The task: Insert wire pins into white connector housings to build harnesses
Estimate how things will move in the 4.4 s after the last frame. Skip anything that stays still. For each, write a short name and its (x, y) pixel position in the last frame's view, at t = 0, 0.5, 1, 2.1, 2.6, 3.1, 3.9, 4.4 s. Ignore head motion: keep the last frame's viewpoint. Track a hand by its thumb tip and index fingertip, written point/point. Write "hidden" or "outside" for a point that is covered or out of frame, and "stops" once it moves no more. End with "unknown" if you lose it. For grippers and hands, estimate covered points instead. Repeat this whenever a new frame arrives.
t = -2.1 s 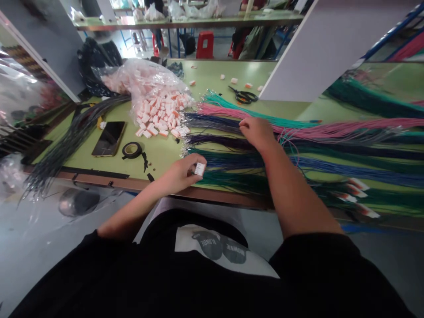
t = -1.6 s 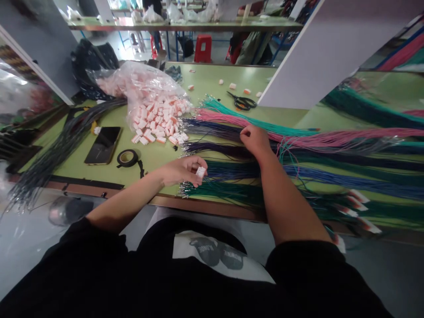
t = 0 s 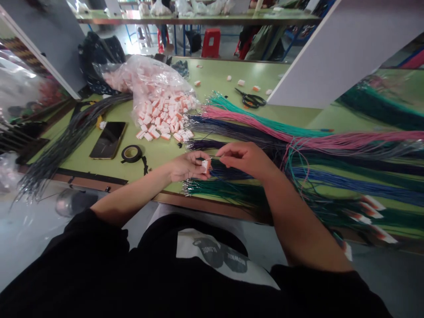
dark blue wire: hidden hidden hidden (243, 131) (235, 131) (285, 127) (217, 161) (216, 164)
right hand: (218, 159)/(214, 157) (221, 163)/(220, 168) (218, 165)/(218, 171) (247, 132)/(242, 134) (238, 132)/(234, 134) (288, 122)/(289, 129) (222, 161)/(220, 165) (221, 164)/(221, 168)

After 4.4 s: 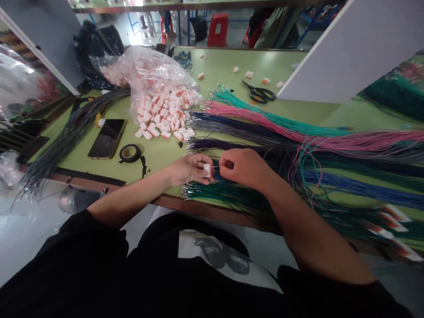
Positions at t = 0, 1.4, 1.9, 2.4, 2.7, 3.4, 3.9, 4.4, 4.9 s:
pink wire: hidden (273, 126) (272, 126) (288, 123) (339, 130) (220, 161) (219, 169) (219, 168) (216, 170)
right hand: (223, 166)/(223, 170) (278, 129)/(272, 129) (272, 128)/(268, 130) (291, 126)/(287, 127) (357, 99)/(354, 105) (222, 164)/(218, 162) (224, 168)/(222, 172) (224, 169)/(224, 173) (216, 171)/(215, 175)

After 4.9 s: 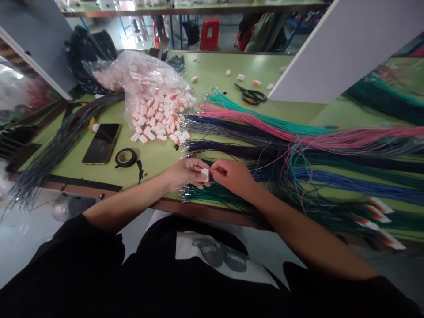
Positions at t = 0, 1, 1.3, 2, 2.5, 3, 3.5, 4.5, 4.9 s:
white connector housing: (205, 174) (206, 174) (206, 173) (206, 172) (206, 172) (207, 173) (209, 171) (283, 125) (311, 137)
pink wire: (211, 171) (232, 169) (232, 169) hidden hidden hidden hidden hidden hidden
teal wire: hidden (266, 119) (358, 100) (217, 167) (215, 169) (214, 170) hidden hidden hidden
left hand: (213, 179)/(208, 171) (213, 179)/(209, 170) (212, 179)/(209, 170) (211, 179)/(207, 168) (212, 179)/(207, 169) (212, 179)/(208, 169) (211, 176)/(212, 169) (280, 140)/(279, 153) (294, 153)/(300, 160)
right hand: (211, 172)/(211, 176) (278, 115)/(275, 116) (356, 87)/(348, 75) (220, 168)/(217, 173) (219, 170)/(219, 176) (216, 171)/(215, 175) (213, 180)/(209, 168) (257, 160)/(254, 171) (319, 146)/(313, 140)

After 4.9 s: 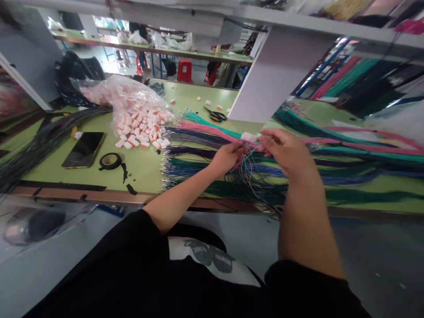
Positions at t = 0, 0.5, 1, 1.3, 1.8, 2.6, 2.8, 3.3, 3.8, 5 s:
white connector housing: (248, 138) (245, 139) (236, 138) (228, 137) (239, 139) (254, 147) (256, 148) (253, 146) (257, 151) (258, 153)
black tape roll: (111, 161) (111, 161) (111, 161) (110, 158) (236, 149) (246, 162) (247, 160) (232, 145) (243, 164) (240, 161)
left hand: (242, 149)/(245, 153) (238, 154)/(236, 155) (232, 148)/(227, 150) (226, 147)/(221, 148) (232, 149)/(229, 151) (239, 153)/(238, 155) (241, 154)/(240, 157) (249, 156)/(239, 154) (245, 161)/(240, 155) (243, 161)/(244, 163)
right hand: (252, 142)/(250, 140) (243, 138)/(245, 142) (153, 147)/(147, 151) (121, 165)/(116, 164) (235, 155)/(230, 150) (245, 162)/(240, 160) (246, 160)/(240, 158) (239, 156)/(238, 150) (245, 155)/(246, 153) (243, 157)/(245, 156)

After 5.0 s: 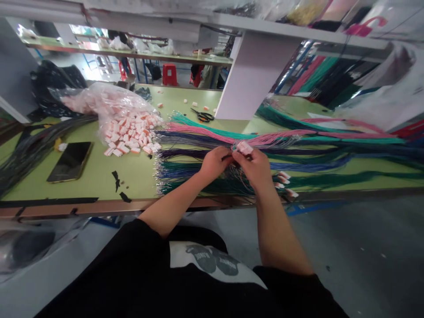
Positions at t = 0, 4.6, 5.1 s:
black tape roll: (229, 158) (139, 172) (139, 172)

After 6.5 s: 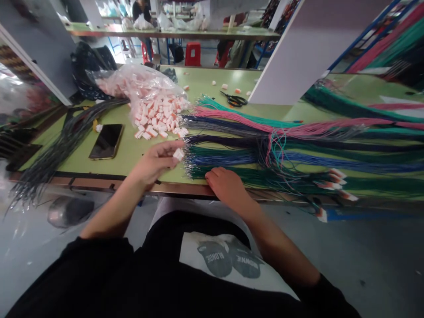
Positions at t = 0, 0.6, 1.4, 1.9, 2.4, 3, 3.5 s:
white connector housing: (178, 155) (186, 168) (193, 173) (196, 172) (199, 174) (201, 176) (203, 180)
dark green wire: hidden (202, 178) (205, 177) (206, 177) (205, 180) (208, 182) (217, 177)
left hand: (181, 160)/(185, 145) (186, 171)/(186, 162) (197, 177)/(195, 167) (202, 176)/(199, 167) (206, 174)/(202, 171) (208, 178)/(203, 173) (210, 186)/(206, 177)
right hand: (210, 178)/(209, 181) (204, 176)/(204, 180) (209, 178)/(205, 182) (210, 178)/(209, 186) (209, 181)/(206, 189) (211, 183)/(207, 188) (221, 175)/(217, 180)

